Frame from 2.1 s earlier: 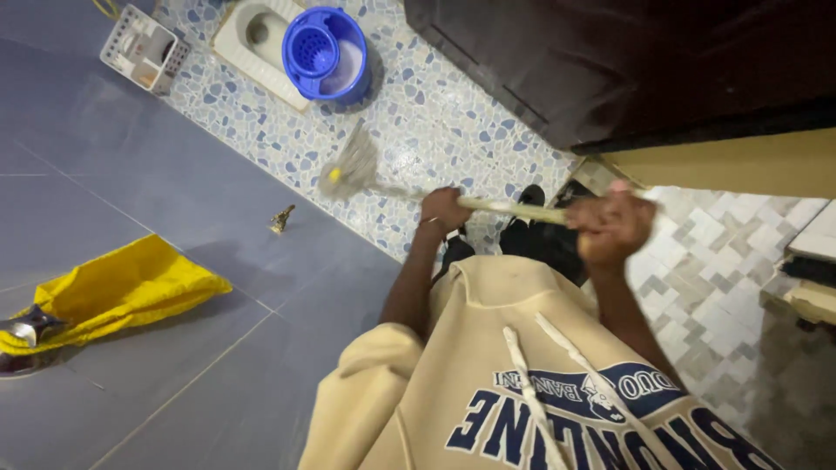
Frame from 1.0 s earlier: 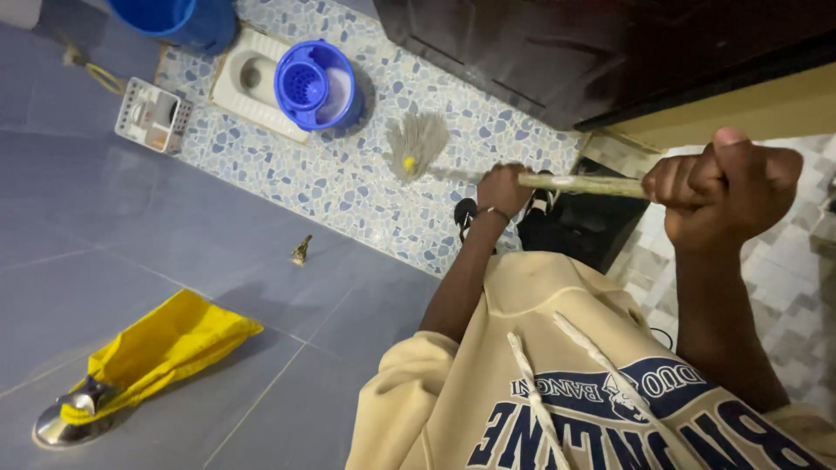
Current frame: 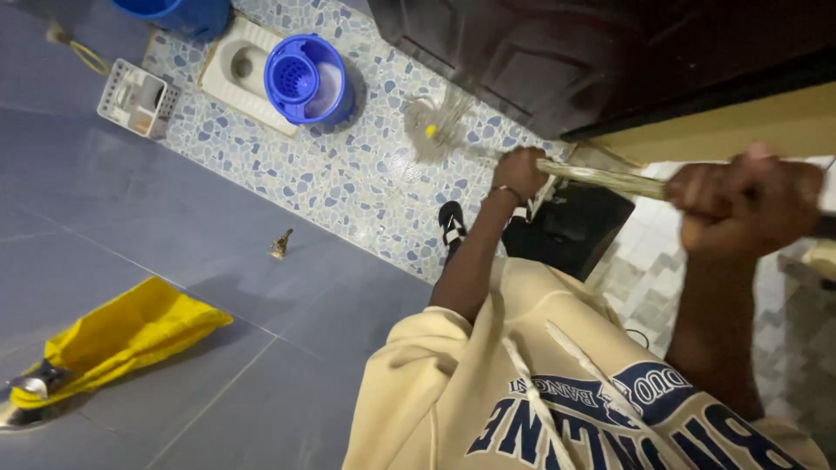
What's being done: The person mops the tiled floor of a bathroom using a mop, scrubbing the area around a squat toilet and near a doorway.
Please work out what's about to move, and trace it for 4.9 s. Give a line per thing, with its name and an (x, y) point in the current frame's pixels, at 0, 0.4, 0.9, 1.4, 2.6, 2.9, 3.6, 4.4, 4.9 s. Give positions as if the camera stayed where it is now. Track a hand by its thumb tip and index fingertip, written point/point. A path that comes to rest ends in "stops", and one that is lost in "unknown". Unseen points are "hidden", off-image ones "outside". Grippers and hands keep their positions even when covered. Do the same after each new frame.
string mop with long handle: (549, 167) (549, 186) (620, 174) (654, 166) (624, 191) (587, 213) (618, 213) (533, 260) (608, 221)
left hand: (546, 167)/(542, 163) (531, 192)/(527, 187) (582, 165)/(581, 167) (624, 167)/(620, 155) (597, 178)/(596, 168) (570, 205)/(563, 197) (591, 183)/(583, 179) (511, 241)/(503, 241) (580, 197)/(577, 194)
right hand: (772, 166)/(739, 206) (756, 135)/(748, 178) outside outside outside/(830, 227) outside (759, 306)/(757, 342) (693, 251)/(703, 292) (729, 321)/(743, 349)

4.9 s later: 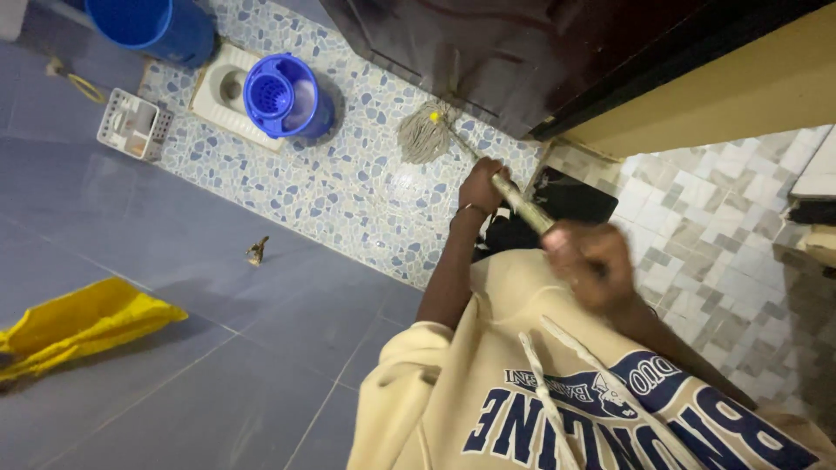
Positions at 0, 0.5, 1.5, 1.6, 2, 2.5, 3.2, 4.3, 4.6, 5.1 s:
string mop with long handle: (502, 184) (482, 201) (533, 137) (516, 145) (415, 174) (342, 105) (317, 104) (290, 67) (293, 121) (281, 88)
left hand: (503, 176)/(503, 174) (480, 203)/(477, 200) (532, 150)/(525, 145) (513, 161)/(508, 155) (426, 184)/(423, 182) (384, 109)/(386, 111) (351, 120)/(350, 119) (342, 91)/(344, 88) (334, 143)/(334, 142) (332, 104)/(334, 104)
right hand: (558, 244)/(580, 273) (641, 150)/(625, 186) (717, 95)/(710, 134) (687, 84)/(680, 123) (476, 126)/(503, 153) (307, 102)/(337, 118) outside outside (286, 3)/(306, 41) (231, 40)/(253, 80)

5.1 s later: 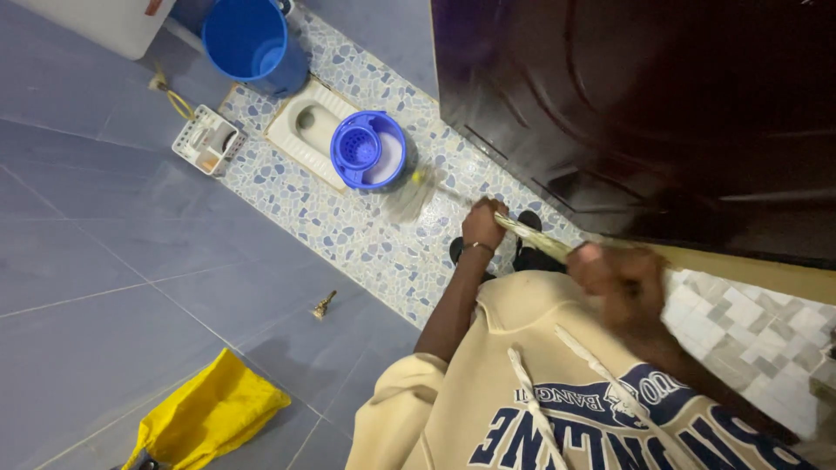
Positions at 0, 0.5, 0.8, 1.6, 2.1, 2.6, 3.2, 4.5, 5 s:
string mop with long handle: (504, 221) (461, 222) (448, 178) (447, 250) (502, 272) (490, 235) (526, 277) (539, 293) (526, 258)
left hand: (504, 212)/(503, 210) (471, 208)/(461, 202) (444, 261)/(409, 222) (399, 291)/(421, 301) (472, 282)/(477, 314) (537, 315)/(546, 309) (484, 283)/(504, 302) (485, 315)/(497, 335) (571, 373)/(575, 375)
right hand: (591, 250)/(604, 299) (464, 304)/(484, 302) (440, 202)/(452, 205) (446, 252)/(443, 239) (497, 260)/(501, 261) (465, 213)/(473, 215) (521, 265)/(515, 256) (526, 287)/(526, 282) (496, 232)/(511, 241)

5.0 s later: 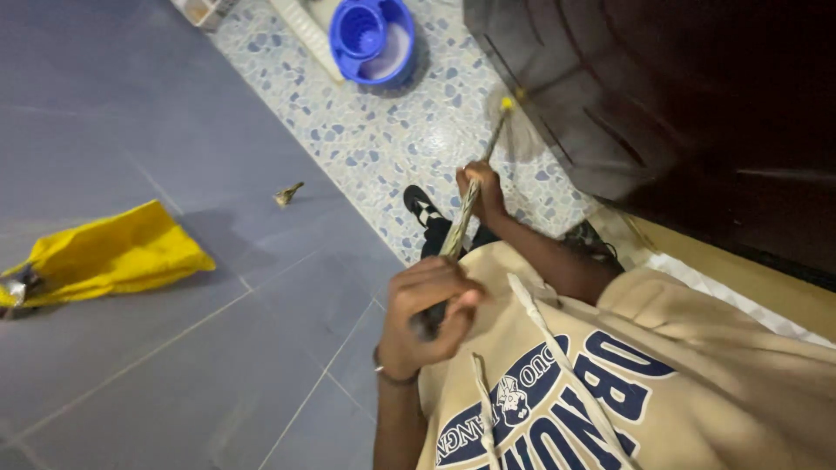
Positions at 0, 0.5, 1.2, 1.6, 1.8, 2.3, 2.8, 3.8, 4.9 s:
string mop with long handle: (472, 195) (439, 193) (448, 220) (420, 185) (432, 200) (467, 233) (382, 174) (421, 196) (417, 233)
left hand: (463, 296)/(469, 301) (331, 216)/(367, 244) (426, 317)/(435, 322) (409, 255)/(423, 274) (347, 238)/(370, 273) (412, 278)/(436, 281) (280, 227)/(304, 252) (398, 278)/(391, 294) (371, 330)/(376, 340)
right hand: (459, 173)/(473, 186) (442, 195)/(444, 188) (441, 205)/(454, 215) (412, 175)/(425, 175) (427, 200)/(440, 198) (466, 215)/(476, 226) (388, 177)/(393, 175) (417, 171)/(430, 186) (416, 207)/(426, 226)

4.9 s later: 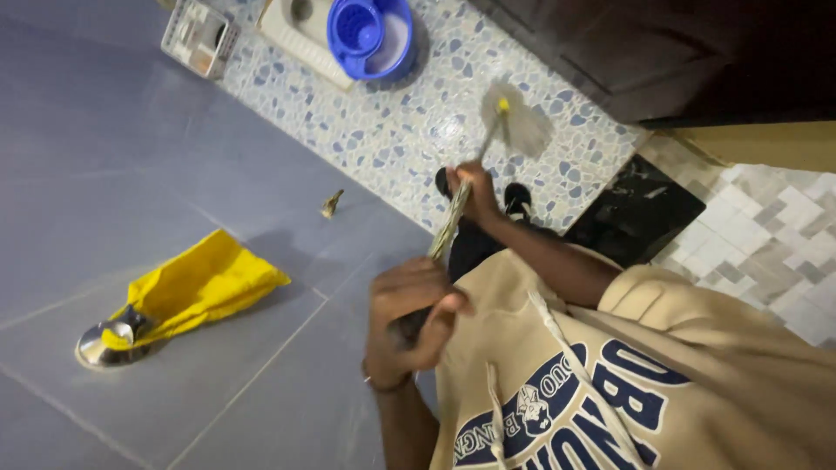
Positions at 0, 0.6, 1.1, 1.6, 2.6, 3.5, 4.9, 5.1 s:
string mop with long handle: (461, 196) (460, 197) (462, 204) (446, 137) (486, 121) (517, 142) (496, 221) (478, 262)
left hand: (452, 301)/(457, 310) (322, 237)/(337, 243) (374, 263)/(394, 275) (470, 182)/(493, 207) (603, 131)/(610, 152) (646, 165)/(643, 202) (565, 276)/(574, 281) (485, 352)/(504, 363)
right hand: (448, 171)/(463, 188) (456, 206)/(457, 199) (466, 192)/(476, 201) (438, 148)/(452, 145) (478, 125)/(482, 112) (501, 149)/(518, 134) (483, 210)/(489, 197) (477, 238)/(480, 230)

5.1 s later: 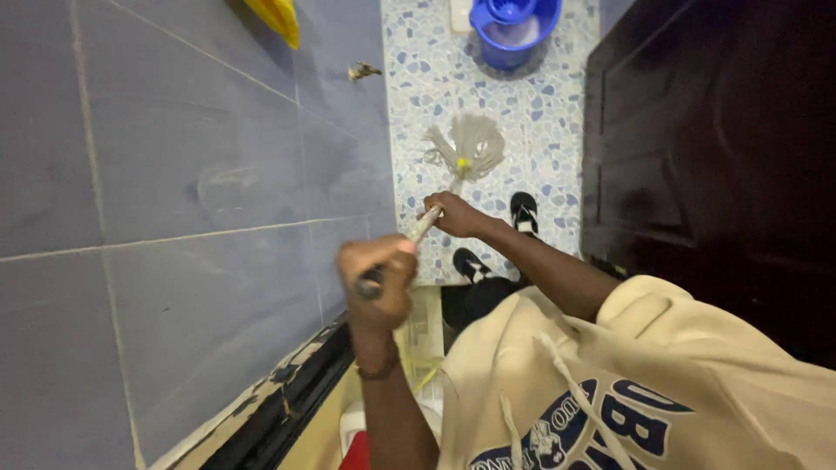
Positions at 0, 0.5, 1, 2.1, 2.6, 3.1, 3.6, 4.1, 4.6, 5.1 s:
string mop with long handle: (431, 217) (484, 259) (461, 220) (429, 247) (408, 289) (425, 224) (438, 230) (442, 193) (463, 123) (481, 140)
left hand: (406, 244)/(399, 274) (549, 349)/(524, 360) (507, 306)/(487, 320) (494, 316)/(484, 337) (448, 324)/(433, 352) (470, 307)/(458, 323) (411, 242)/(407, 233) (480, 207)/(469, 220) (472, 130)/(472, 132) (479, 152)/(476, 155)
right hand: (424, 218)/(433, 216) (465, 247)/(480, 262) (440, 218)/(456, 218) (410, 246)/(413, 233) (398, 292)/(410, 292) (419, 227)/(423, 214) (417, 244)/(421, 243) (474, 183)/(465, 166) (495, 51)/(494, 81) (541, 36)/(547, 73)

